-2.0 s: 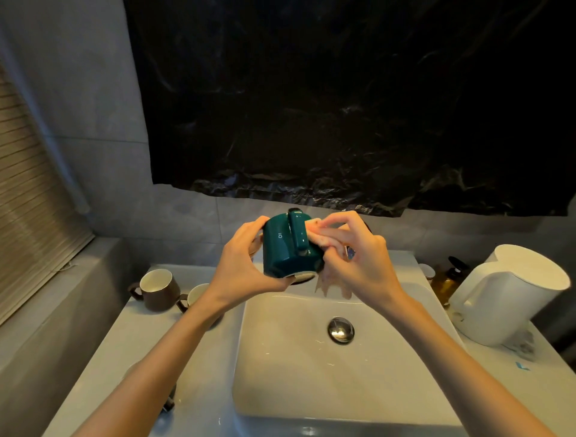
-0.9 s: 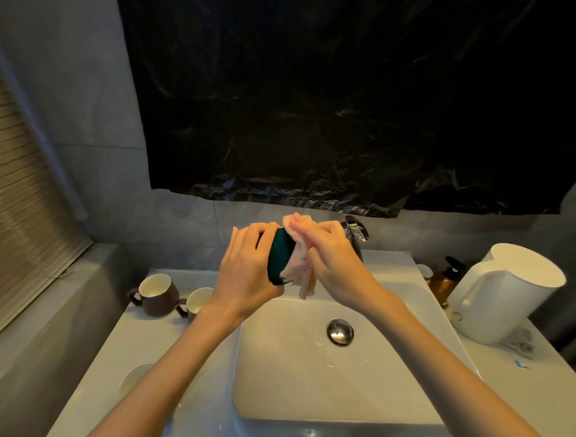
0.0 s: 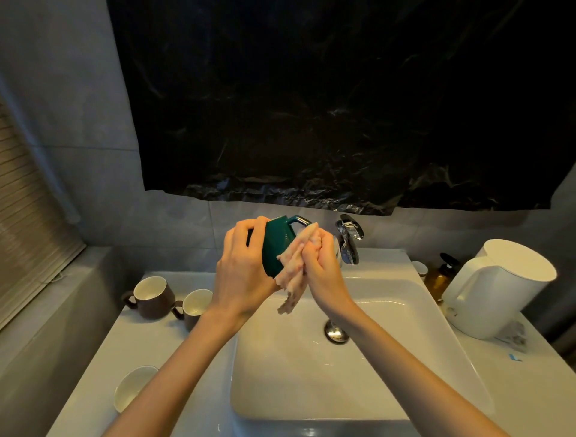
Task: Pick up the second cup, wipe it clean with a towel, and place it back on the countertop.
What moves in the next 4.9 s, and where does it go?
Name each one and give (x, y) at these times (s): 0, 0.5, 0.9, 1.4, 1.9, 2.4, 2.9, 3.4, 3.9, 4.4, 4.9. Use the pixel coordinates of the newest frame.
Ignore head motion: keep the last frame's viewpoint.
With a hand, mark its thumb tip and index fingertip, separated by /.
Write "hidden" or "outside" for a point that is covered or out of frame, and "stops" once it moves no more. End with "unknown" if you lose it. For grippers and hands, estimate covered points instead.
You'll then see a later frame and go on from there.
dark green mug: (276, 247) (288, 254) (276, 257) (268, 260) (268, 254) (254, 237) (260, 244) (261, 244) (275, 253) (293, 241) (300, 241)
small pink towel: (295, 266) (303, 254) (303, 253) (303, 258) (308, 259) (283, 272) (290, 262) (293, 276) (320, 288) (322, 253) (312, 260)
left hand: (298, 270)/(270, 220) (279, 241)/(271, 206) (268, 230)/(277, 226) (249, 229)/(262, 231) (248, 223)/(261, 226) (223, 222)/(233, 215) (235, 228)/(243, 220) (234, 224)/(242, 215) (256, 225)/(267, 218) (264, 226)/(265, 210) (271, 236)/(275, 247)
right hand: (306, 241)/(304, 233) (301, 237)/(296, 225) (302, 233)/(299, 220) (297, 234)/(288, 226) (299, 228)/(293, 222) (285, 251)/(286, 247) (295, 237)/(290, 226) (294, 250)/(291, 249) (283, 292)/(297, 229) (291, 274)/(314, 218) (312, 269)/(319, 228)

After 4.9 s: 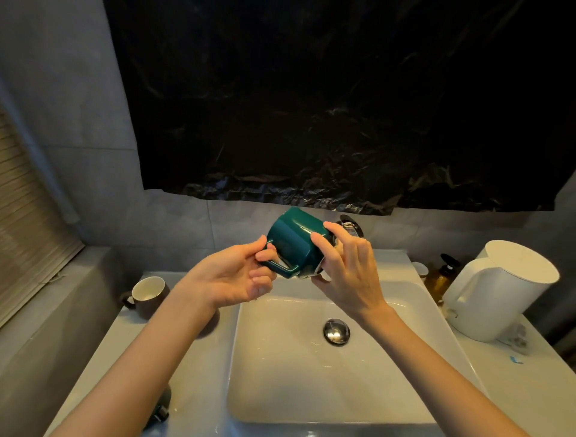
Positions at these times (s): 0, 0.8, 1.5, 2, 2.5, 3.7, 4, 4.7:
dark green mug: (298, 242) (278, 246) (287, 241) (297, 250) (289, 252) (359, 258) (411, 283) (425, 312)
small pink towel: (310, 261) (297, 270) (297, 264) (304, 274) (297, 273) (403, 289) (515, 338) (515, 424)
left hand: (269, 237)/(273, 249) (272, 271)/(270, 267) (275, 270)/(276, 265) (289, 266)/(289, 265) (280, 267)/(281, 266) (350, 262)/(350, 267) (399, 282)/(401, 287) (412, 309)/(416, 316)
right hand: (310, 270)/(317, 229) (298, 278)/(294, 259) (304, 247)/(299, 245) (310, 268)/(299, 252) (289, 255)/(283, 252) (417, 272)/(408, 271) (535, 323)/(524, 318) (468, 346)/(478, 291)

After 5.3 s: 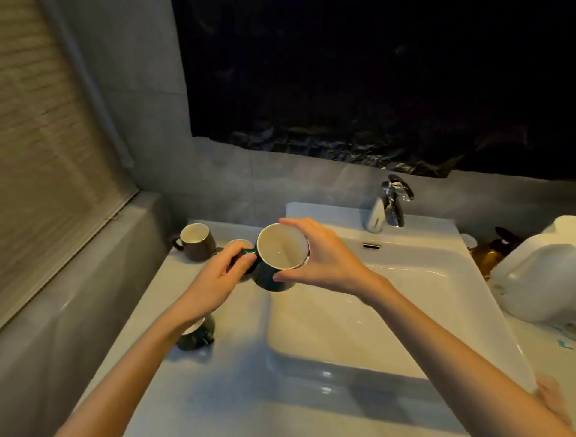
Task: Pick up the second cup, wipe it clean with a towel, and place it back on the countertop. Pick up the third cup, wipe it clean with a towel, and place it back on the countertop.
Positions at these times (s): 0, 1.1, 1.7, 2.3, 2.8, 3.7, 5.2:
dark green mug: (279, 257) (186, 271) stops
small pink towel: (552, 398) (552, 398) (552, 398) (552, 398) (552, 398) (552, 398) (538, 389)
brown mug: (239, 254) (239, 254) (239, 254) (238, 256) (238, 229) (362, 222) (469, 306)
left hand: (253, 255)/(261, 257) (162, 268)/(166, 262) (165, 256)/(164, 243) (222, 258)/(228, 253) (222, 230)/(219, 243) (312, 224)/(326, 229) (444, 279)/(449, 302)
right hand: (271, 277)/(278, 219) (168, 276)/(185, 244) (189, 266)/(203, 240) (224, 269)/(244, 245) (227, 249)/(241, 210) (362, 245)/(392, 198) (548, 392)/(541, 369)

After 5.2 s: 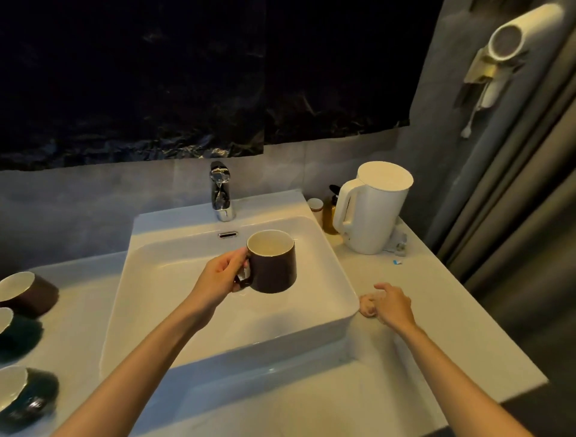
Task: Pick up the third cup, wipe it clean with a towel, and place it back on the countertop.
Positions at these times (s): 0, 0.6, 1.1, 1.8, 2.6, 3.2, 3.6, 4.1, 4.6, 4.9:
small pink towel: (368, 305) (364, 271) (216, 250) (95, 267) (82, 259) (87, 252) (86, 249) (70, 224) (93, 255) (128, 212)
brown mug: (271, 261) (268, 262) (195, 256) (97, 244) (100, 239) (103, 246) (107, 241) (101, 236) (102, 231) (95, 233)
left hand: (244, 245)/(256, 264) (246, 260)/(252, 275) (178, 242)/(191, 256) (82, 230)/(90, 245) (86, 223)/(76, 242) (88, 221)/(67, 244) (86, 219)/(66, 243) (79, 217)/(61, 241) (78, 218)/(58, 240) (65, 215)/(47, 240)
right hand: (379, 305)/(375, 289) (367, 267)/(367, 271) (219, 232)/(220, 227) (121, 275)/(103, 263) (114, 266)/(100, 264) (121, 223)/(103, 217) (121, 215)/(102, 206) (123, 226)/(101, 214) (129, 252)/(99, 248) (160, 190)/(158, 199)

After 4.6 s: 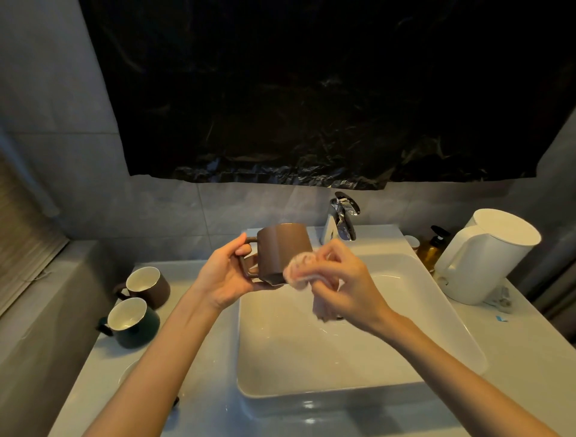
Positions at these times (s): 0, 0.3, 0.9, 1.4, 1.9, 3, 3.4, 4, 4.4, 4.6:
small pink towel: (311, 281) (352, 248) (325, 249) (328, 240) (308, 244) (320, 240) (330, 242) (334, 233) (330, 231) (332, 222)
brown mug: (284, 253) (284, 255) (291, 250) (294, 243) (287, 238) (289, 231) (289, 225) (294, 226) (296, 232) (297, 238)
left hand: (251, 235)/(242, 254) (249, 233)/(239, 254) (258, 223)/(278, 234) (301, 273)/(284, 212) (290, 268)/(275, 208) (303, 268)/(276, 202) (301, 266)/(272, 196) (300, 269)/(278, 202) (305, 265)/(287, 198) (301, 270)/(287, 206)
right hand: (311, 277)/(292, 271) (344, 224)/(337, 231) (299, 280)/(304, 223) (299, 278)/(305, 202) (296, 247)/(292, 226) (312, 232)/(300, 223) (322, 225)/(312, 215) (296, 267)/(305, 200) (298, 270)/(304, 194) (323, 213)/(322, 188)

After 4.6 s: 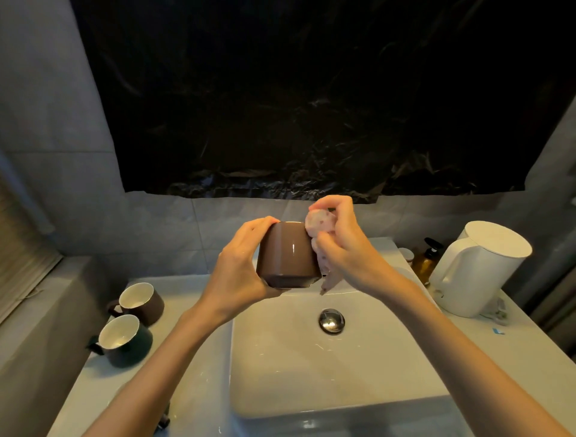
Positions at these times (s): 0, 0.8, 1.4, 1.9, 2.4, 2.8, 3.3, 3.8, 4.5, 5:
small pink towel: (321, 239) (300, 257) (312, 249) (305, 260) (329, 262) (324, 257) (315, 244) (314, 265) (314, 252) (315, 261)
brown mug: (288, 254) (278, 255) (280, 248) (272, 241) (279, 249) (288, 257) (282, 259) (279, 254) (284, 258) (283, 250)
left hand: (292, 286)/(278, 223) (292, 286)/(273, 225) (296, 289)/(270, 219) (287, 280)/(260, 214) (284, 289)/(264, 223) (298, 296)/(285, 220) (298, 294)/(277, 226) (299, 285)/(274, 222) (288, 287)/(279, 225) (284, 280)/(272, 219)
right hand: (312, 230)/(311, 206) (298, 264)/(282, 262) (308, 246)/(294, 235) (307, 262)/(290, 257) (295, 288)/(305, 222) (288, 294)/(297, 228) (317, 237)/(309, 213) (312, 241)/(297, 226) (309, 250)/(298, 228) (318, 225)/(313, 229)

